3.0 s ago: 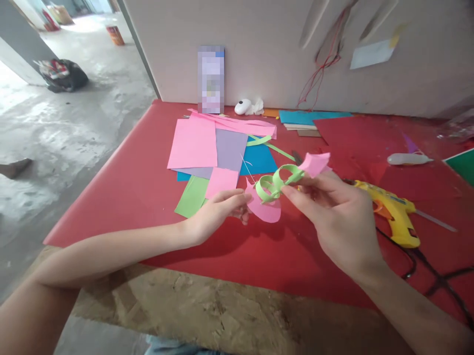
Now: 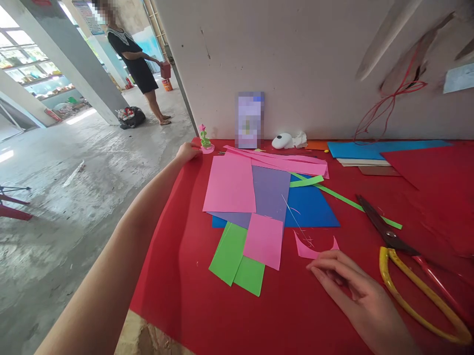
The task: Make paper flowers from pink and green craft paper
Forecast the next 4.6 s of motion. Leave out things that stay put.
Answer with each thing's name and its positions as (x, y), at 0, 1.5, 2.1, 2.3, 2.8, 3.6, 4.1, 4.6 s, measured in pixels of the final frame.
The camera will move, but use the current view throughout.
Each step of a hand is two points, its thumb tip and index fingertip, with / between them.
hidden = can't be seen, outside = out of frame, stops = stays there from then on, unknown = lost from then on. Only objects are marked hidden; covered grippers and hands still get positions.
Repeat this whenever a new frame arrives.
short green paper strip: (307, 181) (307, 181) (370, 172) (330, 185) (265, 207) (274, 222) (256, 245) (255, 243)
left hand: (201, 146)/(199, 147) (233, 354)/(257, 302) (238, 343)/(257, 302) (243, 335)/(258, 303) (253, 218)/(252, 207) (264, 240)/(266, 249) (264, 239)/(252, 245) (260, 229)/(254, 233)
right hand: (310, 270)/(309, 274) (329, 201)/(334, 204) (393, 160)/(396, 165) (343, 173)/(347, 178) (276, 195)/(279, 198) (288, 199)/(289, 205) (283, 203)/(289, 206) (288, 218)/(297, 215)

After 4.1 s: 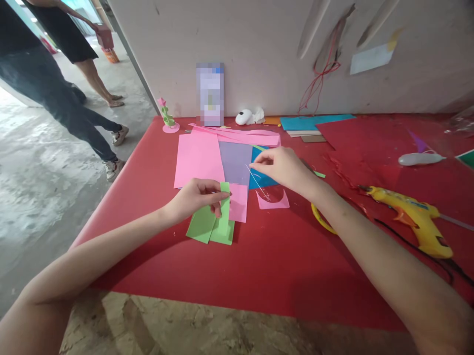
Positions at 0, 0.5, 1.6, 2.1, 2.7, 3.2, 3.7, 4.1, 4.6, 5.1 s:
short green paper strip: (225, 202) (224, 202) (232, 177) (234, 169) (245, 162) (244, 161) (238, 154) (239, 149) (249, 184) (247, 191)
thin wire stem: (256, 181) (254, 181) hidden (251, 175) (249, 174) (247, 171) (240, 166) (241, 162) (262, 189) (269, 196)
left hand: (231, 196)/(222, 204) (228, 190)/(224, 196) (235, 168)/(228, 171) (236, 158)/(234, 163) (245, 155)/(246, 165) (246, 155)/(248, 162) (234, 140)/(234, 151) (231, 135)/(229, 152) (251, 153)/(249, 180) (260, 192)/(261, 198)
right hand: (247, 168)/(252, 171) (252, 183)/(260, 181) unknown

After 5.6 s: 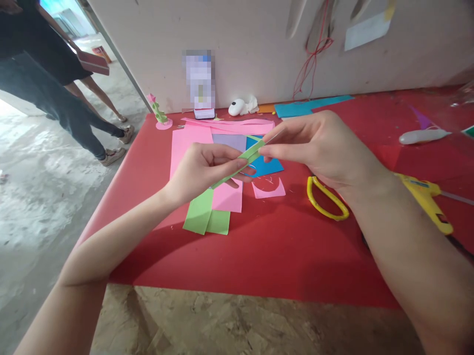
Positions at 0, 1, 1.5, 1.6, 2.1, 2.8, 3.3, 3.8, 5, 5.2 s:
short green paper strip: (239, 164) (246, 170) (249, 168) (249, 169) (250, 175) (257, 193) (257, 196) (256, 193) (286, 172) (287, 174)
thin wire stem: (251, 156) (265, 154) (268, 153) (268, 154) (267, 164) (271, 186) (269, 188) (268, 186) (286, 174) (287, 176)
scissors with yellow and red handles: (327, 191) (323, 182) (345, 178) (353, 178) (318, 204) (312, 210) (316, 203) (314, 185) (315, 194) (315, 194)
left hand: (249, 158)/(251, 166) (254, 165)/(252, 175) (256, 166)/(253, 177) (258, 167)/(255, 179) (263, 171)/(255, 185) (279, 194)/(262, 199) (271, 191)/(264, 200) (270, 189)/(270, 195) (259, 176)/(266, 177) (257, 176)/(264, 176)
right hand: (260, 148)/(258, 148) (322, 196)/(330, 185) (317, 180)/(325, 172) (321, 184)/(328, 174) (298, 214)/(287, 199) (296, 216)/(285, 207) (292, 195)/(292, 206) (297, 184)/(312, 186) (312, 169)/(320, 189) (313, 173)/(322, 191)

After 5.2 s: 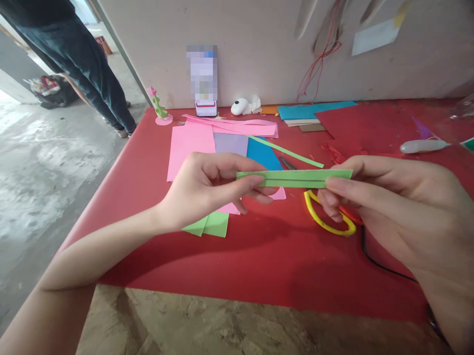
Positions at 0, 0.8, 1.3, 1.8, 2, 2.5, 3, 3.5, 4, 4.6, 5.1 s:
short green paper strip: (294, 178) (295, 187) (295, 191) (292, 204) (295, 212) (300, 220) (291, 223) (287, 219) (284, 215) (284, 224) (283, 219)
thin wire stem: (294, 180) (295, 185) (295, 185) (288, 199) hidden hidden hidden hidden hidden hidden hidden
left hand: (262, 179)/(270, 180) (264, 182)/(269, 185) (265, 185)/(271, 190) (270, 197)/(281, 203) (275, 207)/(288, 214) (273, 215)/(298, 217) (287, 203)/(296, 224) (285, 220)/(290, 225) (277, 220)/(285, 226) (272, 223)/(268, 239) (272, 220)/(274, 235)
right hand: (322, 179)/(329, 197) (323, 187)/(325, 202) (324, 191)/(320, 207) (299, 202)/(293, 216) (292, 205)/(289, 225) (307, 213)/(297, 237) (312, 223)/(308, 246) (307, 217)/(298, 228) (303, 211)/(288, 219) (285, 215)/(280, 228) (288, 216)/(284, 225)

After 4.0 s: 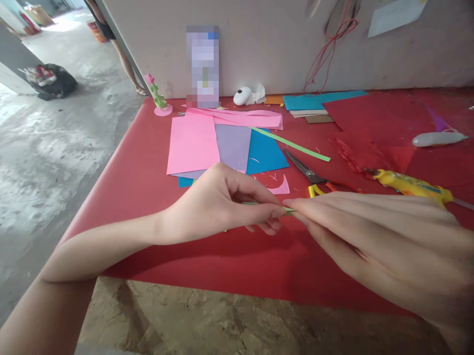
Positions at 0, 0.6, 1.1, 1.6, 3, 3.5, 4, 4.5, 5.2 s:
left hand: (282, 215)/(291, 222) (276, 218)/(271, 235) (276, 215)/(278, 231) (277, 207)/(286, 218) (278, 203)/(282, 219) (280, 207)/(279, 224) (283, 207)/(279, 223) (279, 210)/(278, 223) (274, 203)/(275, 215)
right hand: (310, 206)/(294, 214) (290, 210)/(285, 224) (294, 211)/(290, 221) (311, 192)/(293, 210) (294, 204)/(286, 210) (305, 203)/(293, 214) (303, 201)/(281, 203) (295, 205)/(284, 214) (280, 211)/(281, 217)

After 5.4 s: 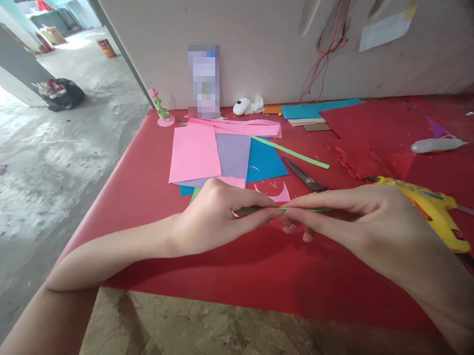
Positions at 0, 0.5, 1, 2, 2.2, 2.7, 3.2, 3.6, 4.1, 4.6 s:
short green paper strip: (284, 210) (290, 192) (291, 194) (285, 210) (280, 217) (288, 212) (289, 211) (288, 216) (283, 217) (283, 216)
left hand: (275, 210)/(277, 214) (274, 170)/(274, 196) (273, 191)/(279, 203) (266, 211)/(278, 218) (265, 216)/(277, 228) (272, 194)/(282, 224) (277, 208)/(284, 223) (283, 206)/(288, 223) (274, 215)/(276, 226) (274, 215)/(277, 222)
right hand: (281, 209)/(278, 215) (298, 191)/(294, 193) (295, 192)/(295, 193) (291, 212)/(284, 215) (281, 217)/(276, 223) (284, 207)/(279, 215) (294, 202)/(285, 217) (287, 207)/(282, 220) (279, 213)/(274, 222) (278, 213)/(275, 224)

